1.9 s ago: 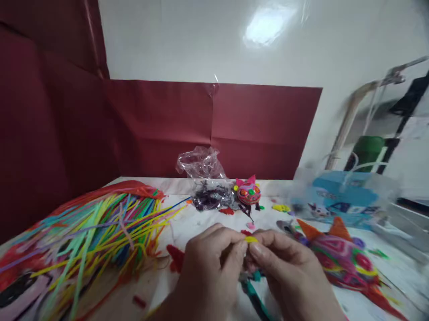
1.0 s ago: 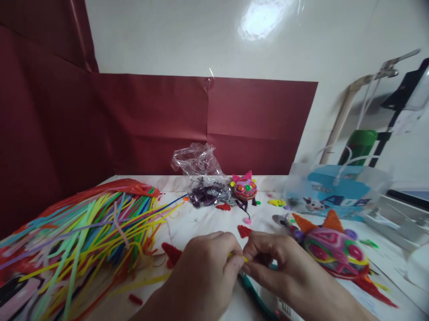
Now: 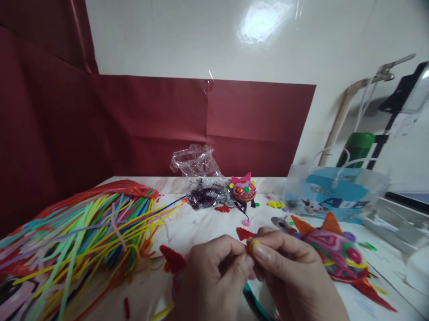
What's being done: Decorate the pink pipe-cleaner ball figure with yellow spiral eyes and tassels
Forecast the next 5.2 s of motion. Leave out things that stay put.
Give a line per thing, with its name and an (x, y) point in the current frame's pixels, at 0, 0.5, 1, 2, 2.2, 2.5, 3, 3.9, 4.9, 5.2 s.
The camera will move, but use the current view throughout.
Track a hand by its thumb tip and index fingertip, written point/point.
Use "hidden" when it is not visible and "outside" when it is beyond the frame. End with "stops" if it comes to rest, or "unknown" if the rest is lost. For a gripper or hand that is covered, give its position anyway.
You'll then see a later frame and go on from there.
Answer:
yellow pipe cleaner: (253, 242) (246, 264) (245, 264) (239, 248) (242, 252) (244, 243) (243, 240) (244, 253) (237, 266) (245, 251)
left hand: (251, 252)/(254, 275) (234, 262)/(239, 278) (236, 264)/(240, 287) (230, 250)/(235, 258) (234, 251)/(237, 259) (241, 248)/(243, 259) (238, 243)/(240, 251) (235, 252)/(243, 265) (227, 259)/(235, 274) (239, 251)/(243, 263)
right hand: (252, 248)/(252, 258) (249, 247)/(259, 270) (241, 268)/(257, 289) (239, 248)/(249, 258) (240, 252)/(250, 269) (249, 243)/(251, 257) (244, 244)/(245, 258) (244, 250)/(256, 283) (240, 259)/(248, 287) (247, 252)/(249, 275)

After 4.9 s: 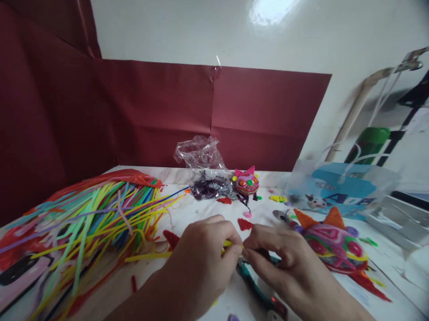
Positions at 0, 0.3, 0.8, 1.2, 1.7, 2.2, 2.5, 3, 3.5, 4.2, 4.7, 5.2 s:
yellow pipe cleaner: (240, 251) (249, 237) (247, 245) (252, 235) (227, 248) (249, 239) (243, 250) (250, 237) (251, 231) (245, 243) (249, 235) (229, 243)
left hand: (230, 245)/(238, 259) (243, 237)/(247, 248) (239, 242)/(246, 254) (249, 234)/(248, 242) (230, 248)/(238, 258) (248, 238)/(242, 244) (238, 249)/(239, 257) (243, 238)/(243, 248) (245, 233)/(244, 242) (235, 242)/(239, 251) (242, 234)/(244, 245) (236, 244)/(245, 251)
right hand: (244, 245)/(250, 271) (251, 239)/(252, 260) (250, 245)/(256, 269) (252, 238)/(254, 261) (248, 251)/(243, 268) (248, 237)/(252, 260) (244, 251)/(248, 272) (249, 237)/(263, 265) (251, 235)/(252, 257) (247, 240)/(257, 268) (252, 237)/(253, 260) (247, 252)/(256, 277)

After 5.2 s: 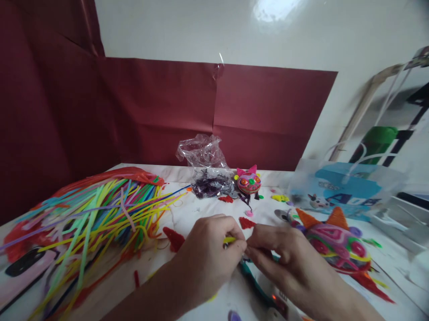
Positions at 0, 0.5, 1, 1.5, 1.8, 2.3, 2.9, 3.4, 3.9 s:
yellow pipe cleaner: (231, 240) (253, 240) (254, 234) (255, 228) (231, 240) (250, 241) (248, 234) (250, 256) (248, 249)
left hand: (237, 241)/(246, 248) (256, 249)/(258, 239) (246, 236)/(260, 229) (243, 233)/(258, 231) (235, 243)/(246, 252) (244, 238)/(245, 249) (246, 236)/(243, 241) (248, 258)/(246, 260) (244, 245)/(243, 251)
right hand: (248, 249)/(256, 273) (252, 239)/(260, 261) (254, 232)/(261, 255) (256, 233)/(252, 245) (239, 246)/(252, 265) (250, 239)/(264, 268) (251, 237)/(257, 265) (245, 262)/(283, 295) (243, 248)/(278, 277)

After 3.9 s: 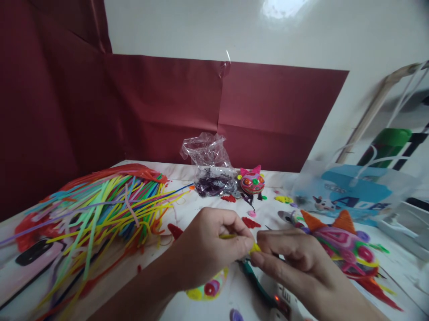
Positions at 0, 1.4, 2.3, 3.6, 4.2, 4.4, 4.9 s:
yellow pipe cleaner: (255, 248) (261, 236) (254, 238) (247, 252) (255, 235) (258, 229) (248, 247)
left hand: (251, 243)/(249, 249) (259, 232)/(254, 239) (251, 235)/(247, 240) (240, 246)/(245, 259) (252, 232)/(246, 240) (257, 232)/(254, 239) (241, 243)/(243, 252)
right hand: (249, 247)/(285, 277) (260, 242)/(271, 270) (255, 237)/(270, 264) (250, 256)/(261, 281) (255, 236)/(267, 265) (255, 235)/(258, 258) (250, 248)/(258, 272)

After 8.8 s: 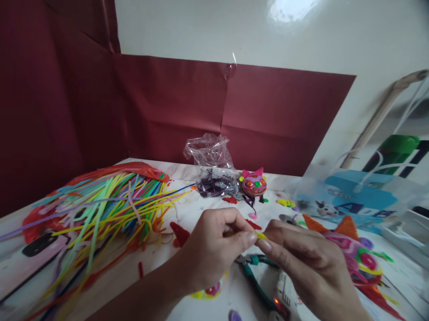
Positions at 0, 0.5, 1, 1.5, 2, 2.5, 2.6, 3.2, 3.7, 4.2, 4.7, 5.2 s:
yellow pipe cleaner: (261, 236) (253, 230) (255, 239) (258, 228) (259, 228) (263, 228) (261, 227) (253, 252) (262, 233) (258, 226) (254, 227) (251, 239)
left hand: (257, 236)/(252, 244) (245, 229)/(249, 238) (251, 235)/(248, 242) (253, 227)/(250, 237) (252, 227)/(253, 237) (259, 229)/(254, 238) (257, 230)/(254, 240) (246, 251)/(251, 259) (258, 235)/(251, 241) (252, 229)/(256, 226) (247, 229)/(254, 232) (245, 237)/(250, 246)
right hand: (259, 238)/(274, 267) (250, 233)/(255, 250) (258, 243)/(278, 270) (261, 232)/(268, 252) (260, 231)/(266, 251) (261, 234)/(261, 246) (259, 233)/(260, 246) (247, 257)/(276, 284) (260, 237)/(270, 263) (256, 230)/(259, 249) (249, 231)/(247, 243) (252, 242)/(263, 267)

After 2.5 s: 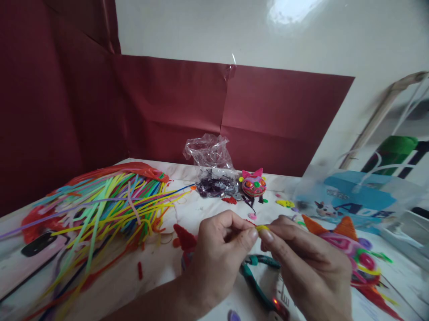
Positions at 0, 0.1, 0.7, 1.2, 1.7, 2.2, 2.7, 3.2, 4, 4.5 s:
yellow pipe cleaner: (261, 228) (260, 227) (252, 252) (261, 233) (257, 226) (253, 227) (250, 239) (257, 230) (252, 234) (262, 230)
left hand: (258, 229)/(253, 238) (256, 230)/(253, 240) (245, 251)/(250, 259) (257, 234)/(250, 241) (251, 229)/(255, 226) (246, 229)/(253, 232) (244, 237)/(249, 246) (250, 229)/(251, 238) (244, 234)/(249, 245) (255, 229)/(253, 239)
right hand: (260, 234)/(260, 246) (258, 233)/(259, 246) (246, 256)/(275, 283) (259, 237)/(269, 263) (255, 230)/(258, 249) (248, 231)/(246, 243) (251, 242)/(261, 267) (256, 233)/(256, 248) (252, 237)/(264, 263) unknown

